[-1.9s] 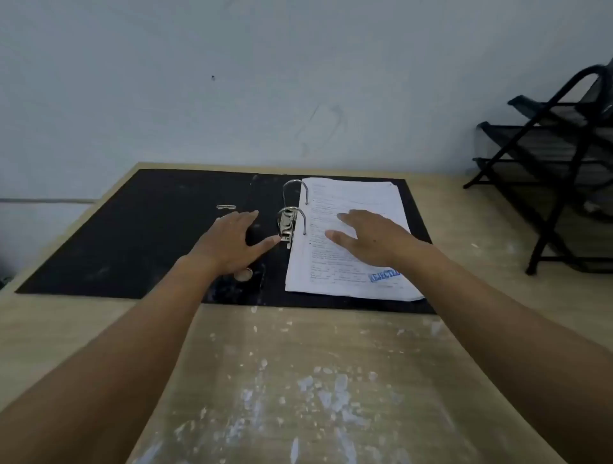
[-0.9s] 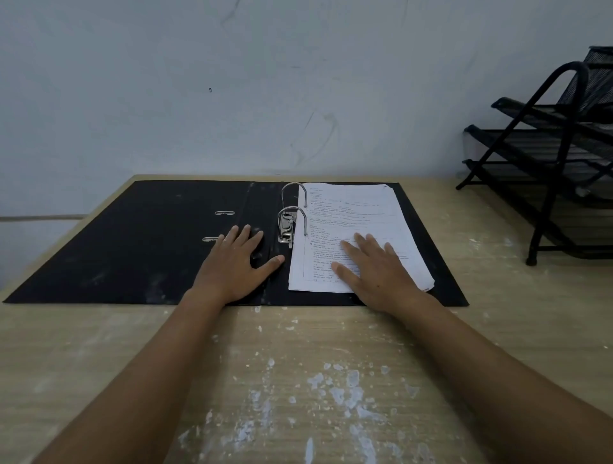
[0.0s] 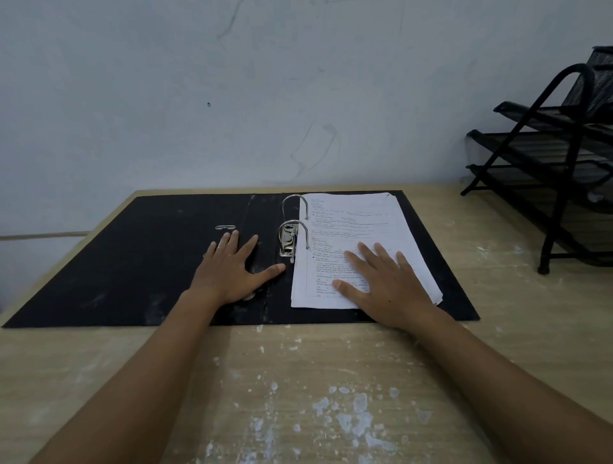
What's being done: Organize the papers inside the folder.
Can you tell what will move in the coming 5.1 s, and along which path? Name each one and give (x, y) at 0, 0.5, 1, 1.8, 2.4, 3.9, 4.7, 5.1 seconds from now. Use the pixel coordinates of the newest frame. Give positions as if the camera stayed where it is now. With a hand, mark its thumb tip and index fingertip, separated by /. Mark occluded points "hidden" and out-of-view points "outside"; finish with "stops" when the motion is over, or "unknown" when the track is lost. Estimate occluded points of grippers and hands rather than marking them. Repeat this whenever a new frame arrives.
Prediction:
stack of printed papers: (358, 247) (358, 247) (358, 247) (360, 248) (370, 251) (427, 278) stops
left hand: (282, 268)/(256, 233) (271, 275)/(247, 237) (246, 322)/(231, 259) (260, 301)/(233, 250) (275, 289)/(244, 244) (316, 261)/(306, 236) (324, 257)/(327, 254) (337, 264)/(339, 260)
right hand: (336, 282)/(346, 248) (337, 283)/(346, 248) (338, 284)/(347, 249) (308, 243)/(305, 243) (315, 245)/(314, 242) (369, 290)/(377, 257) (384, 297)/(389, 262) (400, 307)/(404, 269)

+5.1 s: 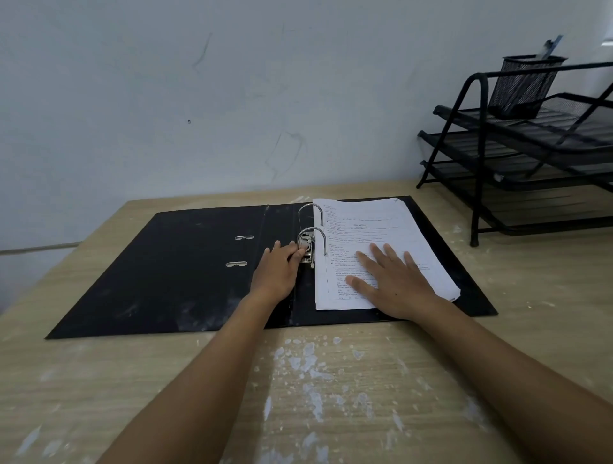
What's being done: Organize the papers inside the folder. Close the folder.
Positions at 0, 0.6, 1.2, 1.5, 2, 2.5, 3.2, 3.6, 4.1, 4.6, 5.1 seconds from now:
black lever arch folder: (278, 260) (278, 260) (278, 260) (278, 260) (278, 260) (278, 260) (270, 262) (279, 257) (279, 257) (281, 253) (305, 247)
left hand: (300, 248)/(304, 247) (255, 272)/(239, 253) (161, 320)/(136, 292) (125, 332)/(96, 305) (117, 322)/(96, 321) (107, 306)/(86, 305) (75, 306)/(18, 314) (100, 283)/(100, 282) (85, 233)/(86, 228) (114, 178)/(125, 171) (213, 176)/(218, 153)
right hand: (349, 278)/(357, 250) (330, 270)/(341, 244) (227, 293)/(245, 256) (186, 327)/(207, 282) (172, 335)/(197, 288) (179, 327)/(196, 306) (209, 309)/(187, 290) (229, 324)/(210, 303) (215, 296)/(206, 262) (208, 293)/(228, 251) (288, 246)/(302, 231)

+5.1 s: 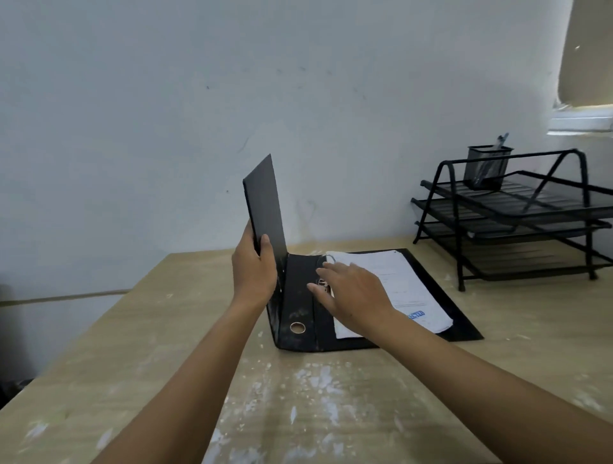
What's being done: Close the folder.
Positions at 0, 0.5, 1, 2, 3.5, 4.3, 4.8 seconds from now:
black lever arch folder: (321, 287) (327, 286) (316, 286) (325, 288) (353, 273) (354, 285) (348, 288)
left hand: (261, 233)/(263, 218) (274, 252)/(276, 241) (247, 249)/(243, 242) (284, 254)/(287, 224) (306, 299)/(328, 267) (358, 308)/(353, 281) (331, 266)/(310, 260)
right hand: (310, 283)/(319, 273) (372, 312)/(382, 307) (365, 316)/(373, 295) (355, 288)/(367, 274) (416, 255)/(410, 250) (420, 285)/(420, 277) (390, 260)/(405, 255)

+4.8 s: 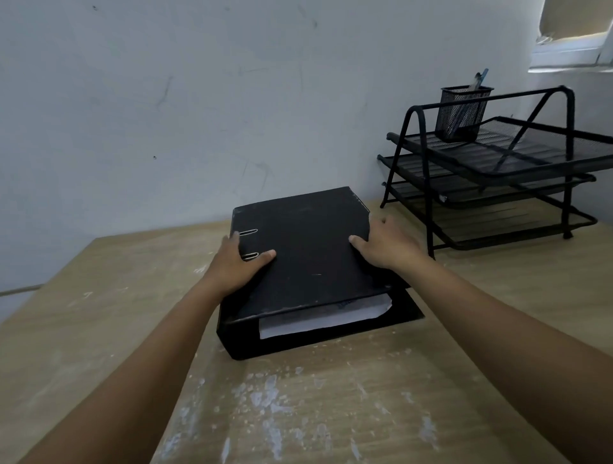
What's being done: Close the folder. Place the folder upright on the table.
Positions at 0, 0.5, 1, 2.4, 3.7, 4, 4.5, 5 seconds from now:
black lever arch folder: (308, 266) (315, 267) (319, 276) (310, 275) (303, 273) (295, 270) (276, 269) (275, 267)
left hand: (277, 249)/(255, 241) (277, 245)/(264, 248) (288, 250)/(267, 246) (254, 240)/(240, 244) (257, 212)/(255, 214) (238, 218)/(235, 222) (210, 235)/(201, 244) (195, 257)/(195, 276)
right hand: (351, 235)/(369, 226) (362, 229)/(368, 234) (369, 252)/(388, 266) (316, 267)/(332, 253) (238, 300)/(264, 255) (247, 307)/(263, 256) (274, 314)/(279, 260) (313, 305)/(306, 254)

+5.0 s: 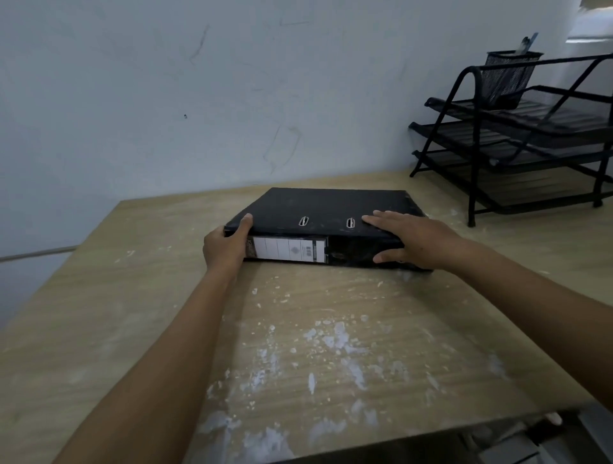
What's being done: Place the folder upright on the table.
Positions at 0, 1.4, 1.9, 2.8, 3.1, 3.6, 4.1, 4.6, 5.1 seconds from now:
black lever arch folder: (330, 225) (336, 222) (341, 227) (345, 239) (351, 244) (348, 238) (350, 237) (347, 224) (333, 202)
left hand: (248, 215)/(247, 233) (305, 265)/(287, 209) (319, 269)/(294, 215) (337, 289)/(319, 222) (336, 292)/(315, 227) (328, 288)/(305, 227) (333, 287)/(311, 222) (346, 277)/(331, 209) (339, 242)/(310, 190)
right hand: (371, 260)/(361, 213) (358, 266)/(357, 209) (370, 269)/(362, 211) (421, 242)/(419, 223) (450, 259)/(452, 245) (450, 256)/(458, 244) (442, 250)/(437, 243) (441, 210)/(442, 209) (422, 148)/(430, 140)

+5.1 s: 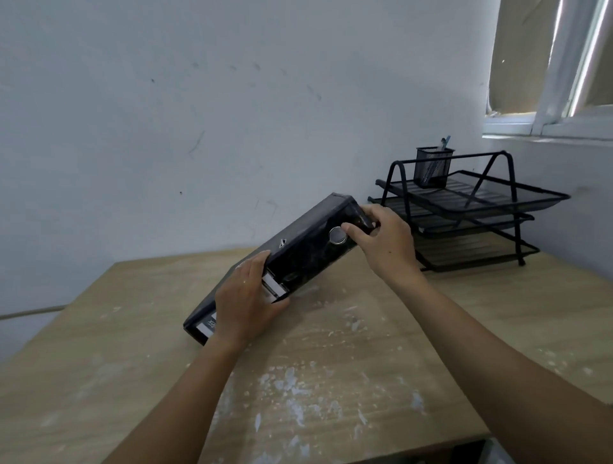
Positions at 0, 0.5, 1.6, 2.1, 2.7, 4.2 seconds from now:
black lever arch folder: (283, 263) (243, 244) (166, 254) (166, 254) (167, 253) (112, 225)
left hand: (290, 296)/(267, 254) (261, 274)/(223, 240) (214, 299)/(158, 279) (212, 304)/(159, 275) (217, 304)/(165, 289) (154, 266)/(110, 252)
right hand: (344, 223)/(352, 217) (272, 186)/(291, 163) (142, 185)/(164, 135) (150, 237)/(186, 198) (119, 221)/(181, 177) (72, 210)/(112, 166)

